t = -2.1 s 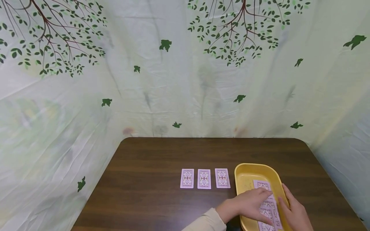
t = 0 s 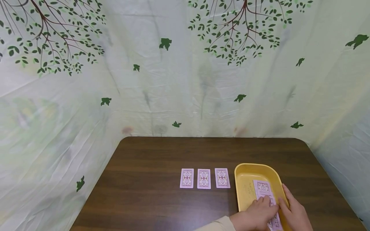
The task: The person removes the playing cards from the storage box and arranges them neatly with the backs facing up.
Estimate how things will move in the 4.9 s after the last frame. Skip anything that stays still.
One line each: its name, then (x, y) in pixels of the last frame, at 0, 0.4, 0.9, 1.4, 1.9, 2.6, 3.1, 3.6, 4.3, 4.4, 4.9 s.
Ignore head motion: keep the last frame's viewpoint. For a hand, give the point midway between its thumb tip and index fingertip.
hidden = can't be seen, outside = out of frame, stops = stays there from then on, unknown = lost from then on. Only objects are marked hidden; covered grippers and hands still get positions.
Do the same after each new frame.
purple-backed playing card: (267, 217) (268, 217) (268, 217) (268, 217) (269, 216) (261, 212) (221, 197) (182, 182) (171, 182) stops
left hand: (271, 221) (270, 222) (270, 224) (272, 223) (270, 213) (261, 215) (221, 198) (181, 182) (170, 183) stops

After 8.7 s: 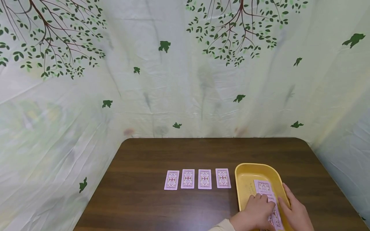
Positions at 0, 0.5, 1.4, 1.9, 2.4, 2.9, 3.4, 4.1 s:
purple-backed playing card: (265, 219) (266, 219) (266, 217) (267, 217) (267, 217) (268, 215) (268, 209) (222, 179)
left hand: (268, 220) (266, 222) (266, 220) (269, 217) (270, 223) (268, 221) (267, 207) (222, 178)

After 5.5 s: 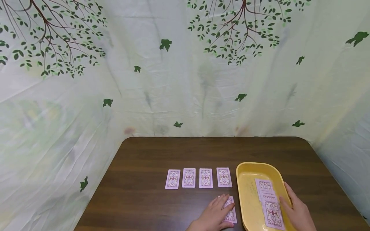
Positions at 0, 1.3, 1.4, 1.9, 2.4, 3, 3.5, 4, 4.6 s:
purple-backed playing card: (228, 209) (226, 201) stops
left hand: (229, 213) (227, 203) (227, 203) (227, 202) (236, 199) (269, 206) (273, 216) stops

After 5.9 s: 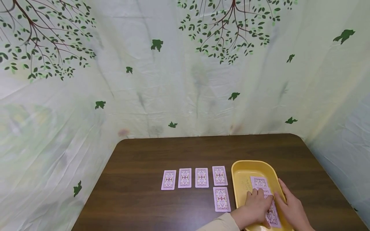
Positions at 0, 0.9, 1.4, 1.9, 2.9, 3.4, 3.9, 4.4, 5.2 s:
purple-backed playing card: (265, 210) (266, 210) (266, 210) (267, 209) (261, 209) (243, 199) (218, 195) (204, 194) (203, 200)
left hand: (265, 214) (267, 214) (269, 215) (270, 214) (263, 213) (243, 205) (217, 197) (202, 196) (201, 202)

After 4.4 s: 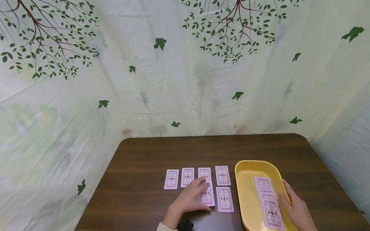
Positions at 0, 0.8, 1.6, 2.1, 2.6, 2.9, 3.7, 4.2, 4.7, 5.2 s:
purple-backed playing card: (207, 194) (206, 200) stops
left hand: (205, 196) (204, 202) (205, 202) (205, 203) (207, 201) (218, 192) (271, 196) (272, 204) (284, 190) (274, 185)

